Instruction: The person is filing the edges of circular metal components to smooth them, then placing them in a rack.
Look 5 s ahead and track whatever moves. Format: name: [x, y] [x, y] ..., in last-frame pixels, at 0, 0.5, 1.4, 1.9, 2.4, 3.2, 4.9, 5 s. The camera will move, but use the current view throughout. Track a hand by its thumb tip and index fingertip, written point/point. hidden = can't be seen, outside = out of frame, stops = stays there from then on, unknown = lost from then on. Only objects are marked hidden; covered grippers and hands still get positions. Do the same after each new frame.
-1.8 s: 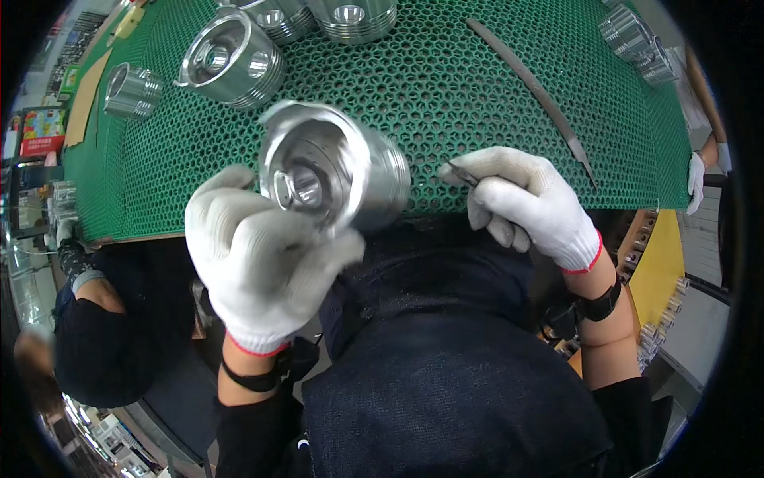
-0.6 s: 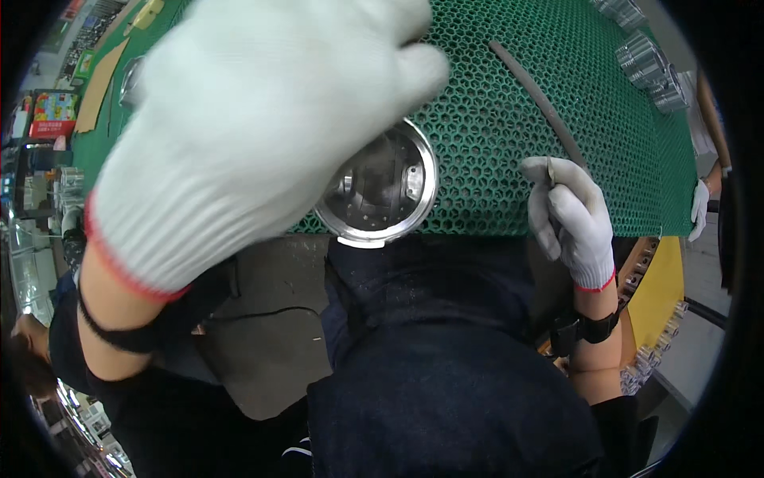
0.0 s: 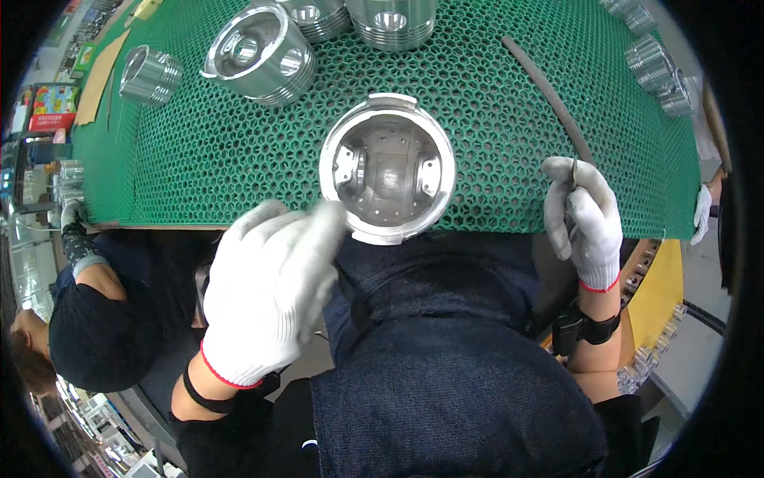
silver metal piston: [387, 170] [387, 170] [397, 183] [411, 184] [383, 170] [126, 152] stops
silver metal piston: [260, 55] [260, 55] [260, 55] [260, 55] [260, 55] [265, 55] [392, 210] [394, 221]
long flat metal file: [557, 105] [553, 120] [522, 102] [561, 117] stops
small metal deburring blade: [573, 176] hidden hidden [664, 306] hidden hidden [455, 247] hidden
left hand: [319, 271]/[336, 198] [351, 241]/[361, 198] [381, 253]/[356, 168] [395, 407]/[372, 243] [378, 246]/[369, 208] [269, 95]/[257, 68] [412, 279]/[426, 257] [392, 274]/[380, 256]
right hand: [573, 193]/[539, 164] [561, 163]/[571, 125] [547, 202]/[542, 124] unknown

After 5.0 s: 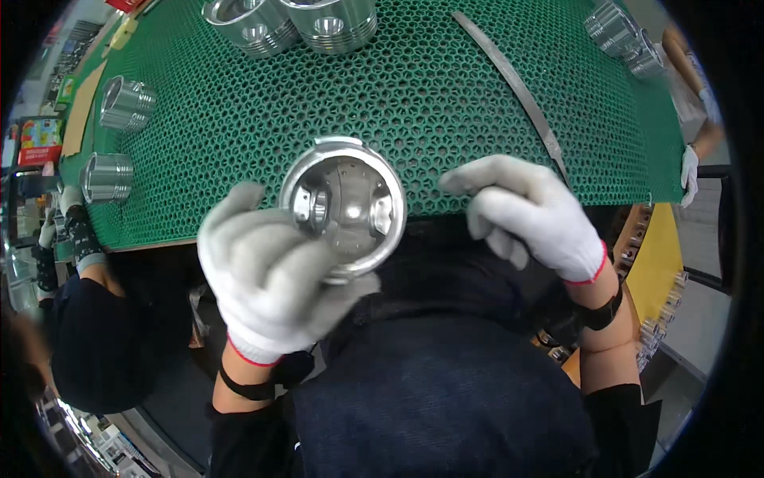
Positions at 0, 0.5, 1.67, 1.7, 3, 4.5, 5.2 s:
silver metal piston: [343, 208] [346, 145] [162, 43] stops
silver metal piston: [253, 24] [253, 24] [253, 24] [253, 24] [253, 24] [335, 174] [348, 155]
small metal deburring blade: hidden hidden [533, 145] [532, 145] [541, 145] [468, 192] [436, 192]
left hand: [352, 263]/[332, 244] [349, 204]/[345, 175] [305, 126]/[372, 73] [284, 148]/[350, 88] [245, 24]/outside [395, 270]/[380, 243] [383, 233]/[383, 192]
right hand: [485, 196]/[449, 185] [481, 159]/[444, 134] [533, 153]/[500, 136] [535, 153]/[502, 136] [542, 155]/[517, 135] [487, 204]/[455, 182] [462, 197]/[431, 176]

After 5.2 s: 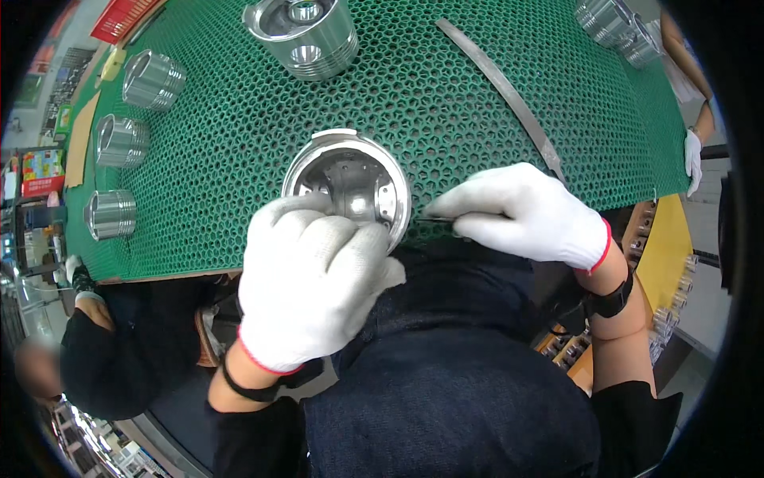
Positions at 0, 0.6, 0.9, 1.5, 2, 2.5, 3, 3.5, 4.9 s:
silver metal piston: [346, 191] [373, 198] [373, 198] [373, 198] [129, 210] stops
silver metal piston: [304, 36] [304, 36] [304, 36] [304, 36] [304, 36] [301, 55] [336, 178] [335, 221] [347, 212]
small metal deburring blade: [438, 219] [513, 157] [514, 156] [516, 156] [509, 161] [514, 155] [391, 158] [466, 168] [556, 169]
left hand: [387, 266]/[382, 230] [356, 147]/[400, 77] [285, 148]/[329, 74] [355, 368]/[352, 284] [136, 217]/[117, 205] [300, 91]/[291, 73] [324, 138]/[314, 131] [369, 289]/[370, 259] outside
right hand: [465, 223]/[433, 202] [519, 170]/[485, 151] [517, 168]/[482, 147] [521, 169]/[486, 145] [518, 174]/[484, 152] [520, 173]/[493, 160] [454, 169]/[410, 145] [487, 187]/[454, 164] [565, 196]/[525, 138]

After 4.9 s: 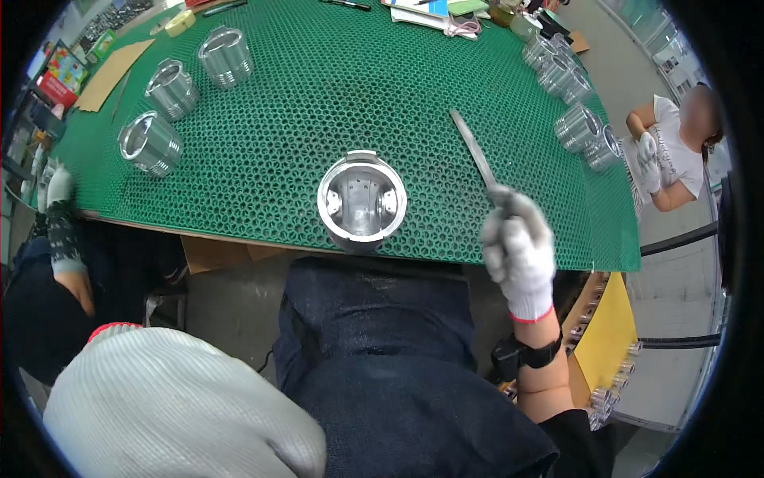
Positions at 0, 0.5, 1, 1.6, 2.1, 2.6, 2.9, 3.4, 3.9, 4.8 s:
silver metal piston: [362, 201] [362, 201] [357, 200] [355, 154] [357, 149] [338, 181] [343, 158] [331, 200] [324, 216] [324, 216]
small metal deburring blade: [505, 207] [638, 360] hidden hidden [478, 224] [467, 226] [442, 234] [397, 248] [455, 210] [462, 211]
left hand: outside [90, 186]/[112, 100] [323, 227]/[359, 163] [346, 192]/[341, 161] [352, 196]/[355, 166] [338, 218]/[335, 194] [335, 133]/[333, 126] [347, 256]/[354, 230] [298, 210]/[321, 166] [304, 309]/[307, 254]

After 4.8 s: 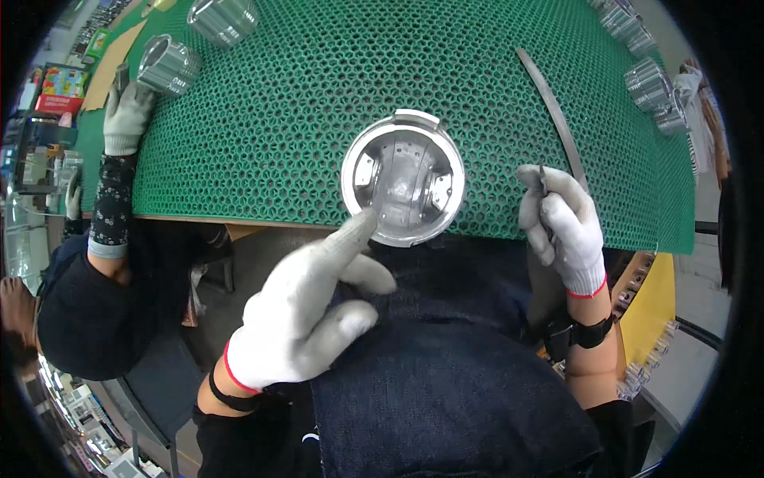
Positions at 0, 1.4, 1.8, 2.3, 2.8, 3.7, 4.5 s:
silver metal piston: [402, 178] [419, 174] [418, 175] [422, 175] [262, 156] [120, 120] [120, 120]
silver metal piston: [648, 85] [648, 85] [648, 85] [648, 85] [648, 85] [634, 89] [345, 137]
silver metal piston: [670, 115] [670, 115] [670, 115] [670, 115] [670, 115] [669, 114] [347, 34]
long flat metal file: [560, 122] [461, 147] [411, 85] [524, 120] stops
small metal deburring blade: [542, 183] [531, 254] [472, 156] [675, 271] [689, 380] hidden hidden
left hand: [370, 311]/[369, 240] [424, 244]/[414, 202] [413, 236]/[407, 190] [428, 368]/[392, 213] [241, 190]/[217, 162] [313, 189]/[307, 165] [288, 196]/[267, 161]
right hand: [546, 196]/[520, 169] [547, 223]/[492, 176] [474, 137]/[420, 79] unknown

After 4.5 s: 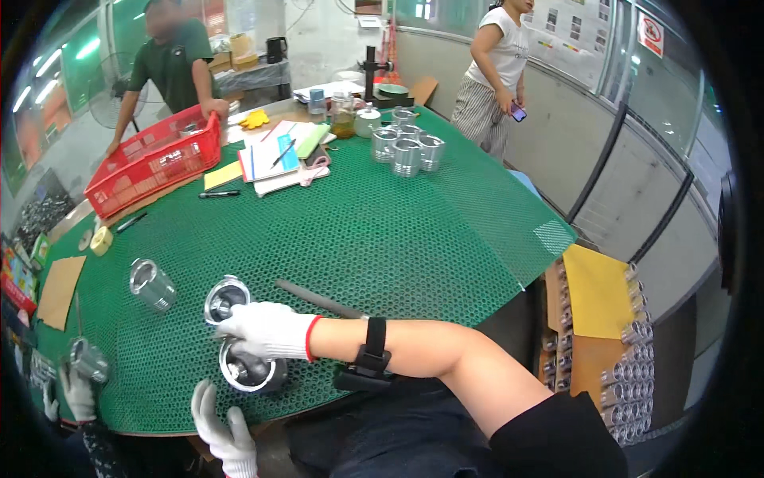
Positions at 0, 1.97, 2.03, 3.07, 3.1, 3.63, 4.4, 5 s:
silver metal piston: [253, 364] [294, 363] [295, 362] [306, 375] stops
silver metal piston: [228, 301] [241, 318] stops
long flat metal file: [338, 308] [338, 308] [338, 308] [338, 308] [338, 308] [344, 317] [317, 360] [372, 273]
small metal deburring blade: hidden hidden [331, 368] [388, 330] [386, 330] [367, 328] [387, 386] hidden
left hand: [232, 408]/[212, 388] [313, 398]/[303, 381] [311, 393]/[302, 377] [281, 353]/[298, 328] [269, 361]/[286, 335] [307, 461]/[308, 434] [340, 407]/[324, 400] [323, 413]/[310, 398]
right hand: [238, 349]/[219, 337] [367, 350]/[345, 344] [364, 357]/[342, 353] [390, 336]/[373, 333] [390, 337]/[373, 332] [374, 332]/[365, 312] [392, 355]/[343, 348] [402, 287]/[378, 261]

